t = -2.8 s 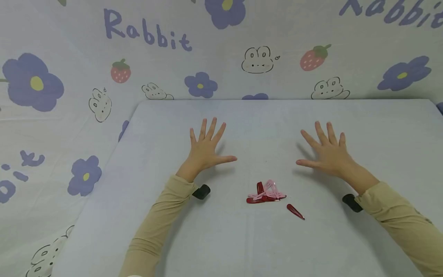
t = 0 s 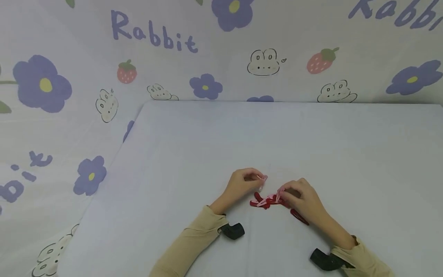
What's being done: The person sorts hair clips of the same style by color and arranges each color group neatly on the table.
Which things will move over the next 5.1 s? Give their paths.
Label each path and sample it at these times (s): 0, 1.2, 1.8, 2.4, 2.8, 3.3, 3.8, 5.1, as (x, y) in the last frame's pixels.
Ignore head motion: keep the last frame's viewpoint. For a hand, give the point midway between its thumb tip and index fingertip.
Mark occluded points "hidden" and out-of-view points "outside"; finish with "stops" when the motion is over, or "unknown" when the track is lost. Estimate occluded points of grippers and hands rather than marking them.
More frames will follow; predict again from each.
pink snap hair clip: (262, 183) (244, 142) (238, 136) stops
pink snap hair clip: (278, 195) (281, 193) (283, 193) (285, 190) (286, 190) (288, 181) (273, 156) (253, 136)
left hand: (263, 178) (246, 144) (240, 137) (241, 139) stops
right hand: (277, 189) (283, 188) (284, 187) (286, 186) (286, 185) (287, 174) (274, 151) (257, 135)

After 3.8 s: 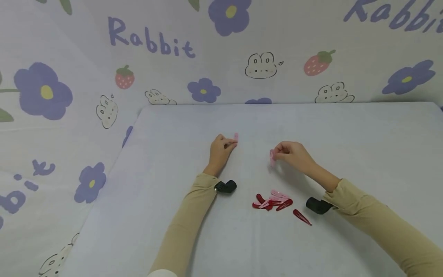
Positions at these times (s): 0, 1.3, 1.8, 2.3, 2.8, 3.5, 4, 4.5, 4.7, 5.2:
pink snap hair clip: (272, 158) (252, 139) stops
right hand: (273, 154) (255, 137) (253, 137) (253, 137) (253, 139) (252, 137) (258, 138) (261, 160) (265, 169) (271, 184)

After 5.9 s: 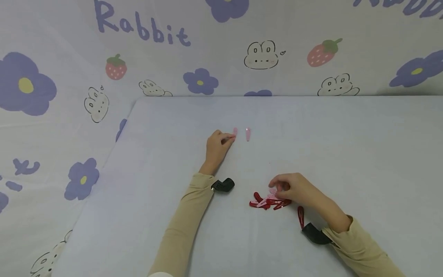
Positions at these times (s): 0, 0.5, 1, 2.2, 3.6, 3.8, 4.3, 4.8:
pink snap hair clip: (274, 191) (275, 191) (276, 192) (279, 183) (265, 139) (263, 136) (260, 136) (259, 133)
right hand: (273, 187) (274, 187) (275, 188) (274, 178) (266, 137) (264, 135) (260, 135) (260, 133)

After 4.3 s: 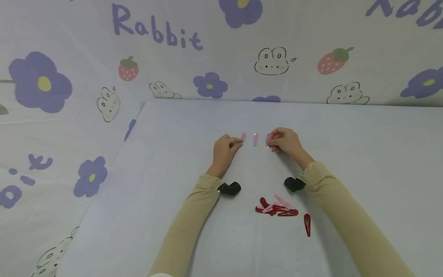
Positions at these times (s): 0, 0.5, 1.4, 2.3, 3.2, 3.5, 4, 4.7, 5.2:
right hand: (268, 140) (268, 138) (268, 139) (270, 141) (272, 153) (272, 168) (283, 184) (284, 198) (285, 199)

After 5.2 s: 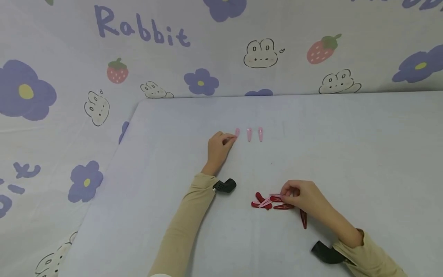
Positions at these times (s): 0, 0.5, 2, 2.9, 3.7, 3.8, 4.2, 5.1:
pink snap hair clip: (278, 196) (278, 194) (285, 174) (274, 133) stops
right hand: (280, 192) (278, 189) (281, 169) (273, 133) stops

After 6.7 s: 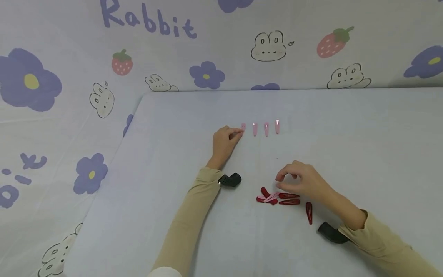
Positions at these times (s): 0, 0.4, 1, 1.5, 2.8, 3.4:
pink snap hair clip: (272, 197) (273, 197) (271, 196) (275, 195) (281, 187) (283, 183)
right hand: (276, 180) (274, 192) (275, 191) (277, 187) (279, 182) (282, 177)

